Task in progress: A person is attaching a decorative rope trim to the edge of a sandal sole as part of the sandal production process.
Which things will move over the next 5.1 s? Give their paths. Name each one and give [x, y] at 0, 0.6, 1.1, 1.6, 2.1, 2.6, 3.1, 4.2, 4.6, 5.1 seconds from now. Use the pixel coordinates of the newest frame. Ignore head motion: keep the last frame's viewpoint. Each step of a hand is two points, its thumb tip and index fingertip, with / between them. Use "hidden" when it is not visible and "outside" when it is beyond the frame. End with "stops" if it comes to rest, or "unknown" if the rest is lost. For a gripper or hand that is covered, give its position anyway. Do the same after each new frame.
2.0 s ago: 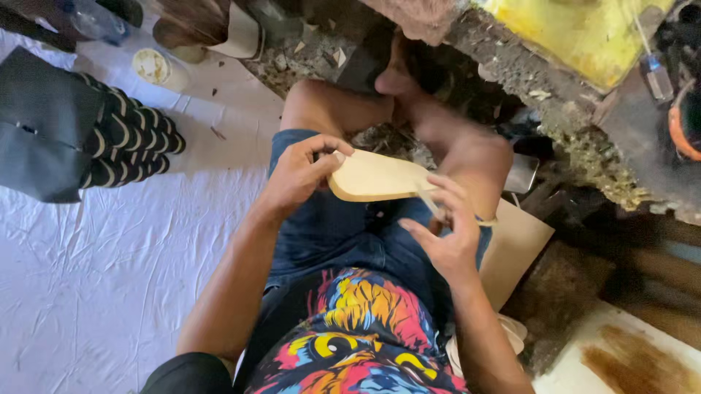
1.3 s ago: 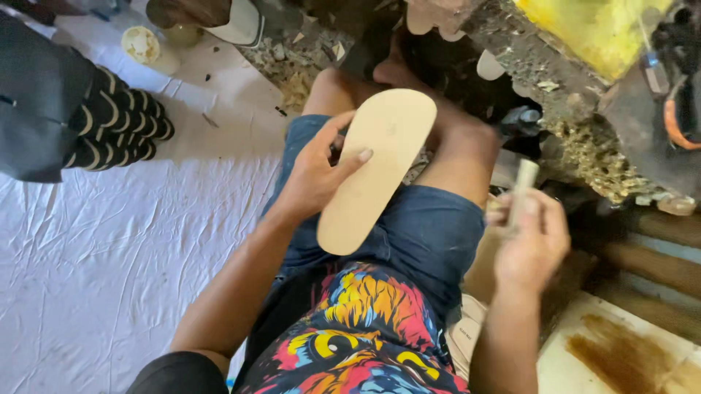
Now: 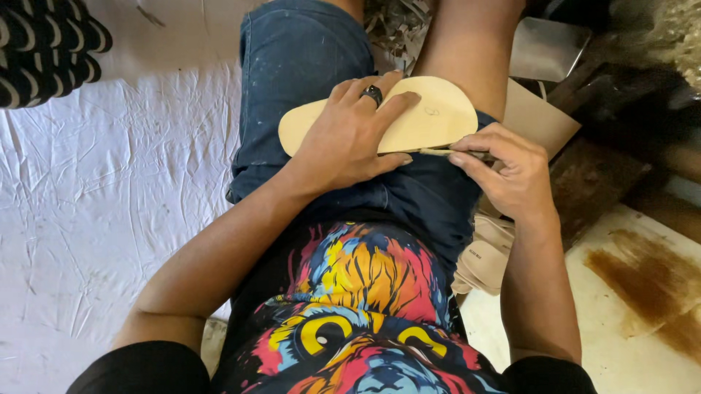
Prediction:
cream sandal sole: [390, 123] [401, 112] [419, 99] [418, 97] [417, 97] [418, 96] [420, 111] [406, 120] [407, 117] [409, 109]
braided rope trim: [460, 153] [484, 124] [488, 112] [491, 117] [494, 106] [495, 103] [516, 116] [507, 108] [504, 100] [504, 62]
left hand: [408, 162]/[416, 95] [411, 143]/[415, 91] [434, 118]/[415, 92] [429, 124]/[416, 86] [423, 125]/[414, 85] [422, 123]/[414, 85] [440, 147]/[441, 62] [424, 150]/[419, 69] [418, 147]/[415, 64] [435, 157]/[424, 57]
right hand: [452, 154]/[456, 150] [466, 125]/[471, 122] [463, 113]/[465, 111] [480, 121]/[489, 112] [476, 108]/[487, 103] [477, 107]/[487, 105] [480, 158]/[460, 136] [483, 142]/[456, 159] [445, 130]/[437, 145] [455, 135]/[444, 112]

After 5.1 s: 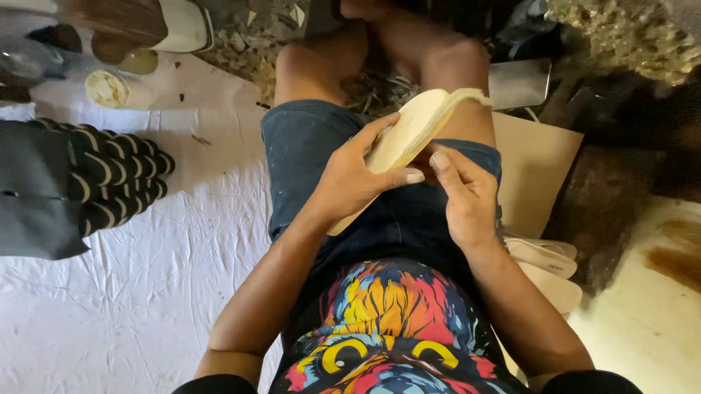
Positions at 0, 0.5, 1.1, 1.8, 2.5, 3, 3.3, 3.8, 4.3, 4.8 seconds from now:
cream sandal sole: [396, 148] [390, 154] [398, 160] [392, 165] [394, 163] [392, 165] [391, 166] [385, 172] [364, 173] [362, 169]
braided rope trim: [456, 96] [443, 99] [464, 129] [461, 181] [470, 165] [474, 157] [474, 155] [419, 169] [409, 166] [412, 162]
left hand: [425, 177]/[398, 109] [420, 183]/[394, 120] [414, 195]/[399, 133] [412, 181]/[414, 148] [411, 176]/[411, 148] [410, 178]/[412, 149] [406, 181]/[412, 153] [403, 186]/[405, 150] [400, 184]/[404, 163] [399, 179]/[403, 161]
right hand: [438, 158]/[426, 144] [407, 150]/[412, 150] [498, 127]/[519, 87] [475, 188]/[477, 192] [468, 164]/[473, 169] [460, 159]/[468, 160] [458, 160]/[465, 140] [419, 172]/[417, 166] [406, 169]/[402, 165] [407, 170]/[405, 157]

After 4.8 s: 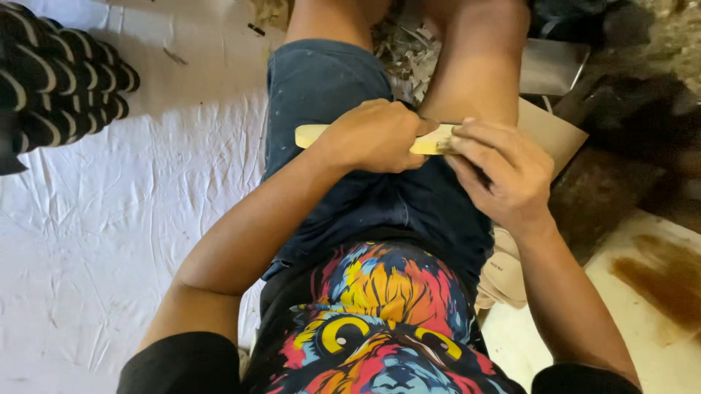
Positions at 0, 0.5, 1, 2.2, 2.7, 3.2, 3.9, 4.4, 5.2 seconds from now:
cream sandal sole: [381, 138] [383, 138] [386, 138] [451, 155] [433, 167] [430, 175] [418, 211] [415, 208] [470, 181]
braided rope trim: [451, 144] [446, 137] [457, 149] [543, 167] [537, 175] [544, 179] [684, 327] [540, 185] [559, 153]
left hand: [423, 158]/[428, 137] [429, 156]/[421, 142] [426, 160]/[422, 143] [474, 194]/[474, 116] [446, 200]/[462, 129] [462, 236]/[457, 125] [445, 275]/[478, 139] [402, 271]/[452, 154] [455, 246]/[540, 118]
right hand: [441, 152]/[446, 137] [444, 141]/[448, 142] [448, 154]/[448, 153] [493, 205]/[532, 132] [477, 210]/[520, 143] [482, 217]/[521, 153] [619, 310]/[645, 289] [545, 191]/[539, 163] [546, 163]/[562, 134]

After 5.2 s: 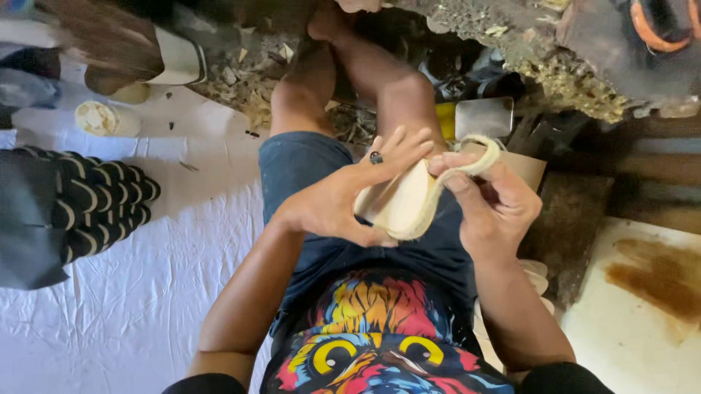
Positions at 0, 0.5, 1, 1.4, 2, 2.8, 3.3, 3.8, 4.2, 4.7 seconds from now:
cream sandal sole: [396, 201] [371, 193] [376, 204] [375, 204] [376, 208] [335, 230] [374, 201] [371, 196] stops
braided rope trim: [456, 172] [436, 186] [447, 201] [431, 197] [425, 196] [383, 220] [404, 215] [391, 203] [387, 206] [399, 206]
left hand: [399, 250]/[427, 152] [399, 229]/[392, 210] [399, 246]/[398, 238] [392, 247]/[390, 237] [387, 249]/[385, 239] [347, 267]/[339, 258] [355, 245]/[350, 235] [346, 241]/[340, 231] [335, 238]/[332, 228] [355, 231]/[353, 225]
right hand: [449, 180]/[454, 160] [433, 188]/[440, 171] [444, 202]/[453, 198] [426, 200]/[431, 195] [420, 198]/[426, 197] [387, 221]/[386, 211] [404, 215]/[415, 208] [389, 202]/[401, 204] [376, 208]/[389, 212] [404, 206]/[408, 207]

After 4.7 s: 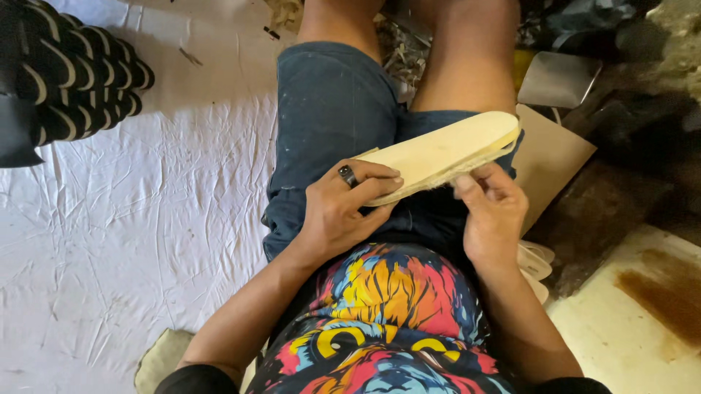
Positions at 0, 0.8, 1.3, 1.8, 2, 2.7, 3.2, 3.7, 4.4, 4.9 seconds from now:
cream sandal sole: [429, 154] [434, 149] [432, 149] [440, 148] [444, 147] [469, 143] [471, 137] [467, 139] [482, 134] [481, 133]
braided rope trim: [449, 175] [443, 167] [441, 164] [443, 163] [452, 159] [479, 169] [485, 160] [494, 152] [504, 140] [504, 137]
left hand: [397, 196]/[398, 190] [398, 187]/[402, 178] [393, 190]/[400, 174] [409, 194]/[417, 163] [415, 191]/[429, 163] [451, 180]/[458, 140] [453, 170]/[455, 136] [446, 173]/[449, 138] [445, 166]/[473, 135] [473, 147]/[468, 135]
right hand: [455, 176]/[459, 178] [445, 164]/[458, 171] [437, 163]/[454, 168] [433, 169]/[450, 168] [452, 160]/[452, 166] [514, 166]/[507, 160] [534, 150]/[538, 142] [546, 132]/[562, 136] [535, 124]/[547, 128] [545, 118]/[554, 125]

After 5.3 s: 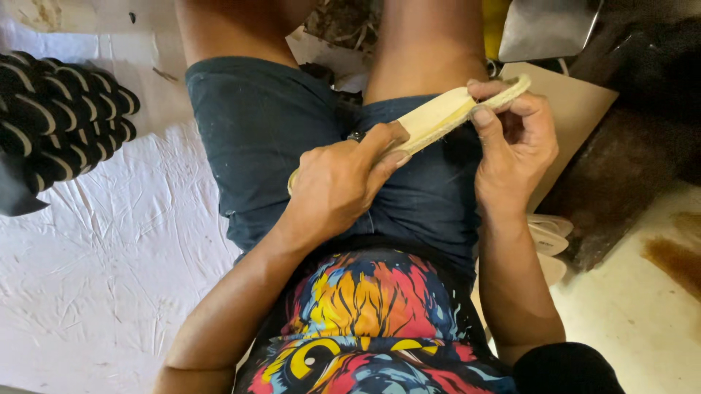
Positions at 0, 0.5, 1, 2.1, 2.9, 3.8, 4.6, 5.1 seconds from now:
cream sandal sole: [410, 130] [406, 130] [407, 125] [403, 160] [393, 147] [390, 166] [408, 151] [357, 176]
braided rope trim: [440, 131] [436, 132] [435, 132] [443, 164] [445, 170] [440, 168] [469, 144] [436, 149]
left hand: [403, 160]/[397, 137] [396, 155]/[397, 149] [398, 151]/[402, 142] [400, 212]/[394, 119] [405, 198]/[403, 151] [399, 214]/[394, 149] [448, 188]/[438, 107] [407, 204]/[396, 111]
right hand: [480, 104]/[494, 111] [467, 100]/[481, 110] [463, 102]/[479, 109] [461, 155]/[492, 125] [437, 175]/[504, 124] [455, 163]/[490, 133] [517, 141]/[510, 122] [495, 122]/[478, 92]

